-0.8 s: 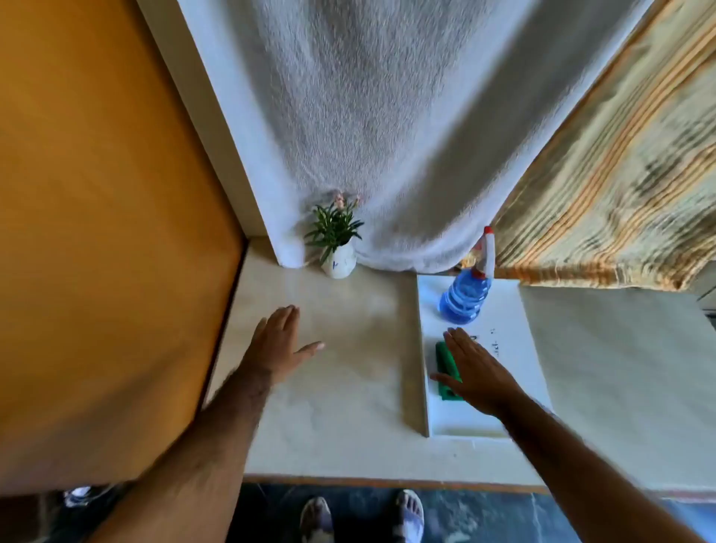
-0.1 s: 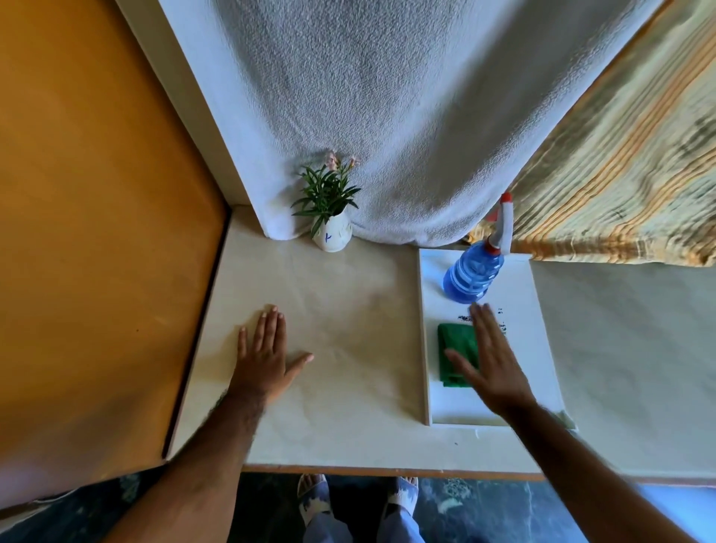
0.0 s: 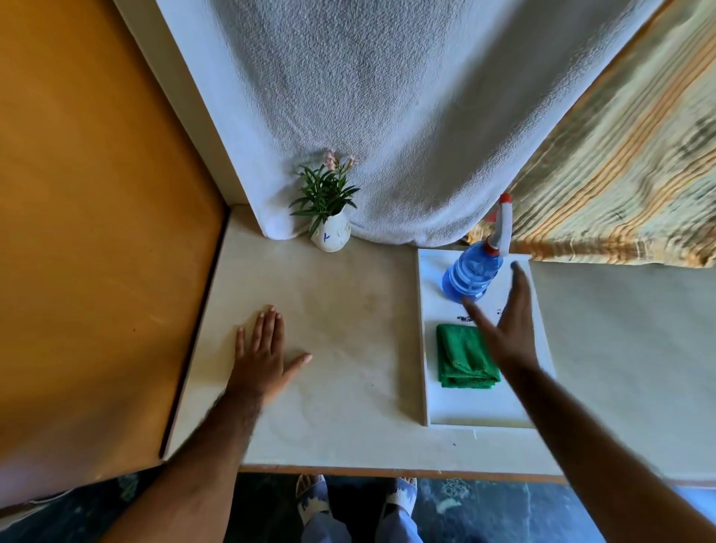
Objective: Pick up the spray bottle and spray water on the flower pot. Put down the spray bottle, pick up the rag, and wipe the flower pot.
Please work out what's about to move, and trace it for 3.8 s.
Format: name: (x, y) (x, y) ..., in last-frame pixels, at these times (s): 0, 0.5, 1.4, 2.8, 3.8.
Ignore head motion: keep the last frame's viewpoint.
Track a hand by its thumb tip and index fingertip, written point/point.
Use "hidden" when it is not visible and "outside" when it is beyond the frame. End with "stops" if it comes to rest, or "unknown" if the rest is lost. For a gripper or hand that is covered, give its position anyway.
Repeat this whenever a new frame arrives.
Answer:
blue spray bottle: (475, 266) (471, 266) (364, 318) (472, 256) (478, 255)
right hand: (467, 300)/(512, 269) (462, 228)/(467, 209) (329, 271)/(340, 279) (467, 215)/(480, 209) (480, 375)/(461, 335)

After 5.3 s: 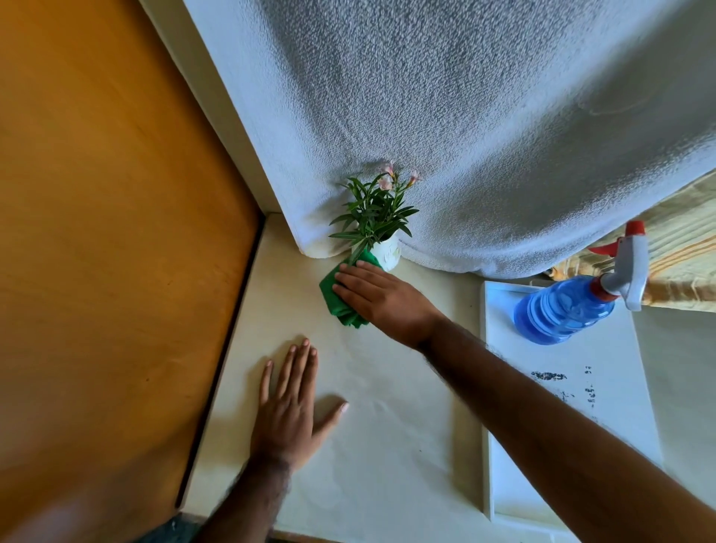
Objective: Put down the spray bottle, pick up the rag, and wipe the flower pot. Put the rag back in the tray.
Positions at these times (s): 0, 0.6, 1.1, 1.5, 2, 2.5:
green folded rag: (350, 291) (355, 292) (356, 306) (354, 298) (395, 305) (536, 412)
right hand: (361, 295)/(342, 282) (366, 295)/(348, 285) (385, 310)/(349, 294) (375, 299)/(352, 292) (427, 317)/(397, 288) (560, 443)/(537, 391)

